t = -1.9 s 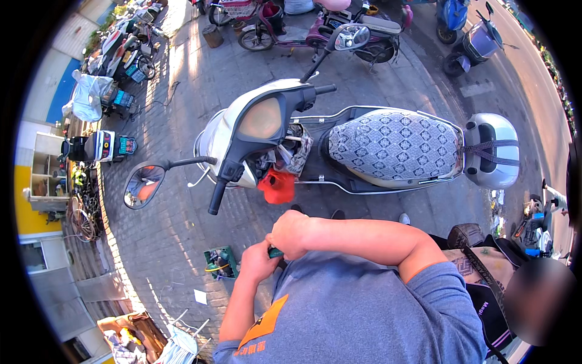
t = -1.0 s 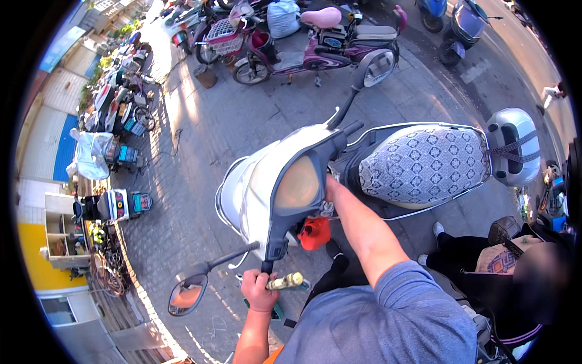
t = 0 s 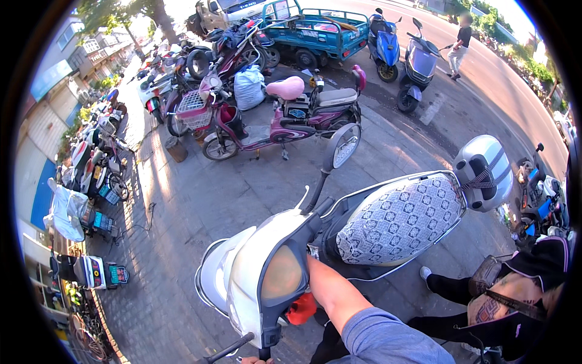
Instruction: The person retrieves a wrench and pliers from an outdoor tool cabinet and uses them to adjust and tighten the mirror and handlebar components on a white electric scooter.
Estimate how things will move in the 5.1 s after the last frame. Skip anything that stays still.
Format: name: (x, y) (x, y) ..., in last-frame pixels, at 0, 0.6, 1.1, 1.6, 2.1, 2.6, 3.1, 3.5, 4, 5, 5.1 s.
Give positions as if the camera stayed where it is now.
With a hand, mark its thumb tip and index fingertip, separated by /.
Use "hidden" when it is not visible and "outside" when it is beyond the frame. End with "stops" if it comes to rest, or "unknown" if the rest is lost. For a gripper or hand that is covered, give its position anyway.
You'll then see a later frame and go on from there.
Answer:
screwdriver with yellowish handle: hidden outside (275, 358) (278, 353) (279, 355) (284, 358) (280, 356) stops
left hand: (271, 362)/(266, 363) (272, 359)/(266, 360) (274, 352)/(266, 359) (275, 353)/(267, 356) (276, 352)/(268, 357) (278, 353)/(269, 359) (276, 352)/(267, 358) (277, 352)/(267, 359) stops
right hand: (273, 235)/(266, 238) (307, 267)/(304, 270) (270, 334)/(262, 323) (251, 338)/(250, 323) (255, 336)/(251, 326) (262, 336)/(252, 326) (256, 333)/(252, 322) (260, 335)/(255, 321) (254, 335)/(256, 322) (265, 329)/(256, 324) (266, 333)/(256, 326)

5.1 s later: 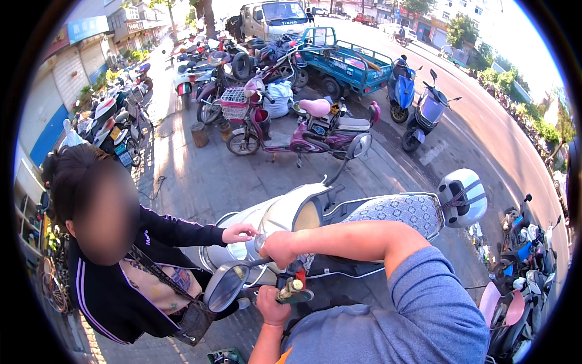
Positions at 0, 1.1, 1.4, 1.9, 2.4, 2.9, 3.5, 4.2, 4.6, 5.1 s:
adjustable wrench with green handle: (291, 298) (287, 293) (290, 292) (290, 288) (289, 290) (296, 299) (311, 303) (267, 271) (260, 266) (259, 267)
screwdriver with yellowish handle: (286, 292) (287, 284) (291, 284) (294, 279) (296, 280) (301, 281) (348, 265) (313, 250) (315, 258) (316, 258)
left hand: (284, 293)/(279, 293) (282, 285)/(275, 290) (282, 283)/(275, 289) (286, 282)/(276, 287) (286, 283)/(276, 288) (293, 303)/(288, 294) (311, 305)/(305, 300) (271, 269)/(265, 263) (270, 263)/(266, 258) (270, 263)/(267, 258)
right hand: (284, 264)/(275, 260) (283, 261)/(275, 254) (283, 259)/(278, 251) (282, 256)/(278, 248) (282, 254)/(276, 250) (318, 244)/(308, 255) (361, 263)/(360, 253) (337, 249)/(319, 249) (339, 265)/(321, 258) (340, 265)/(322, 257)

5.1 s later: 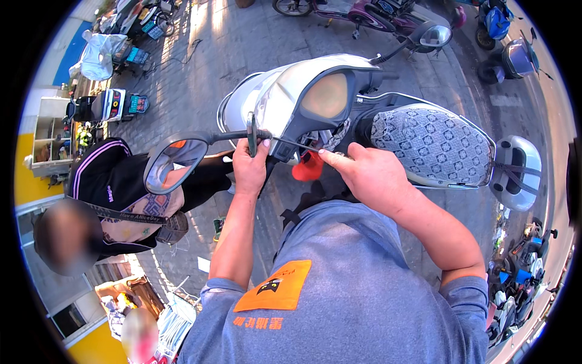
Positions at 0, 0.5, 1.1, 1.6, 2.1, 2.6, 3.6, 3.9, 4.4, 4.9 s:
adjustable wrench with green handle: (252, 144) (257, 142) (261, 144) (258, 142) (261, 138) (256, 135) (256, 158) (253, 179) (250, 210) (295, 228)
screwdriver with yellowish handle: (320, 153) (319, 149) (319, 153) (316, 151) (315, 153) (312, 155) hidden hidden (242, 204) (221, 173)
left hand: (267, 141)/(266, 134) (270, 142)/(268, 135) (268, 144)/(267, 135) (268, 144)/(267, 135) (270, 142)/(265, 134) (266, 141)/(266, 134) (247, 179)/(257, 178) (264, 185)/(269, 184) (240, 206)/(257, 204) (227, 175)/(233, 176)
right hand: (349, 174)/(328, 154) (344, 169)/(327, 152) (342, 174)/(323, 154) (335, 169)/(320, 153) (334, 175)/(318, 157) (329, 174)/(319, 156) (265, 232)/(264, 216) (260, 237)/(266, 228) (266, 217)/(269, 212) (292, 239)/(300, 233)

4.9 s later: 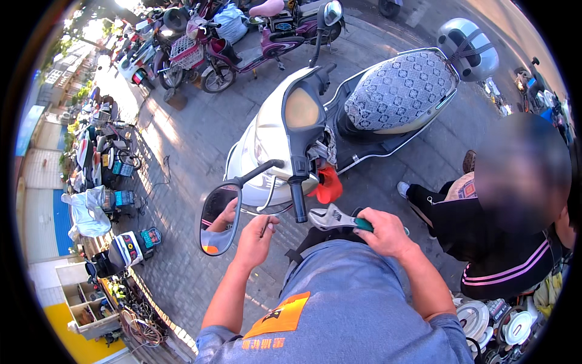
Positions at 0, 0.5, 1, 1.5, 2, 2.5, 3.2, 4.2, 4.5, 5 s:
adjustable wrench with green handle: (355, 222) (318, 199) (302, 213) (300, 190) (292, 171) (297, 165) (295, 164) (296, 206) (284, 207) (296, 247)
screwdriver with yellowish handle: (265, 227) (268, 161) (266, 155) (267, 151) (259, 153) (279, 145) (277, 138) (251, 150) (269, 210) (279, 210)
left hand: (270, 225)/(276, 222) (281, 177)/(284, 160) (283, 171)/(285, 161) (285, 170)/(285, 158) (279, 163)/(281, 159) (287, 163)/(284, 170) (284, 163)/(280, 167) (265, 159)/(277, 167) (254, 163)/(261, 172) (255, 171)/(267, 169)
right hand: (359, 232)/(362, 222) (315, 208)/(316, 206) (295, 218)/(299, 219) (286, 190)/(294, 185) (284, 176)/(289, 170) (286, 164)/(289, 166) (289, 172)/(291, 170) (282, 210)/(295, 193) (273, 208)/(282, 200) (286, 249)/(302, 238)

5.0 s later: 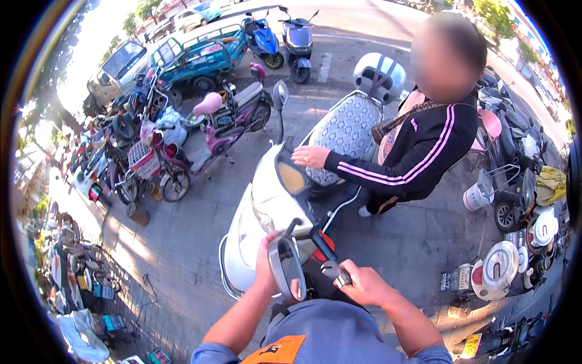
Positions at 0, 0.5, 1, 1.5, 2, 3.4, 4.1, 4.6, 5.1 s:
adjustable wrench with green handle: (343, 279) (354, 265) (354, 265) (350, 271) (341, 263) (336, 274) (329, 280) (332, 271) (334, 271)
screwdriver with yellowish handle: (314, 257) (327, 248) (320, 243) hidden hidden (318, 247) (315, 252) (321, 251) (322, 254)
black oval scooter rearview mirror: (287, 269) (264, 270) (270, 275) (265, 273) (266, 266) (271, 262) (242, 269) (233, 267) (233, 264)
left hand: (275, 238)/(283, 235) (293, 227)/(288, 217) (296, 228)/(294, 221) (293, 230)/(293, 218) (295, 227)/(291, 217) (292, 227)/(294, 216) stops
right hand: (337, 285)/(343, 271) (344, 267)/(350, 263) (345, 267)/(351, 259) (341, 270)/(346, 262) (333, 267)/(341, 257) (327, 274)/(336, 266) stops

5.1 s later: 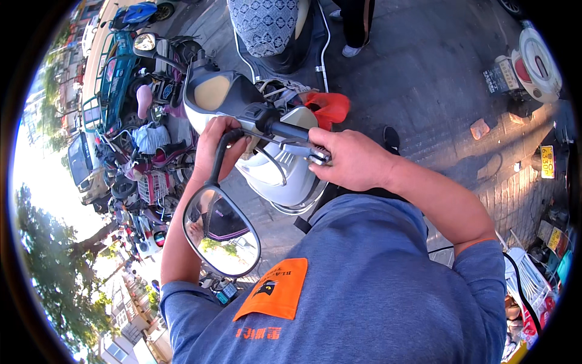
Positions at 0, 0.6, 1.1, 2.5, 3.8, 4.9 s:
adjustable wrench with green handle: (326, 157) (342, 180) (395, 206) (401, 213) (288, 195) (297, 197)
screwdriver with yellowish handle: (293, 148) (284, 156) hidden hidden hidden hidden
black oval scooter rearview mirror: (222, 231) (182, 212) (167, 183) (189, 148) (270, 121) (310, 144)
left hand: (245, 140)/(234, 129) (232, 132)/(227, 127) (225, 125)/(225, 124) (231, 115)/(228, 112) (257, 123)/(249, 99) (251, 127)/(250, 114)
right hand: (315, 166)/(319, 151) (319, 191)/(323, 169) (370, 215)/(374, 201) (394, 220)/(401, 217) (278, 206)/(291, 193) (275, 202)/(301, 190)

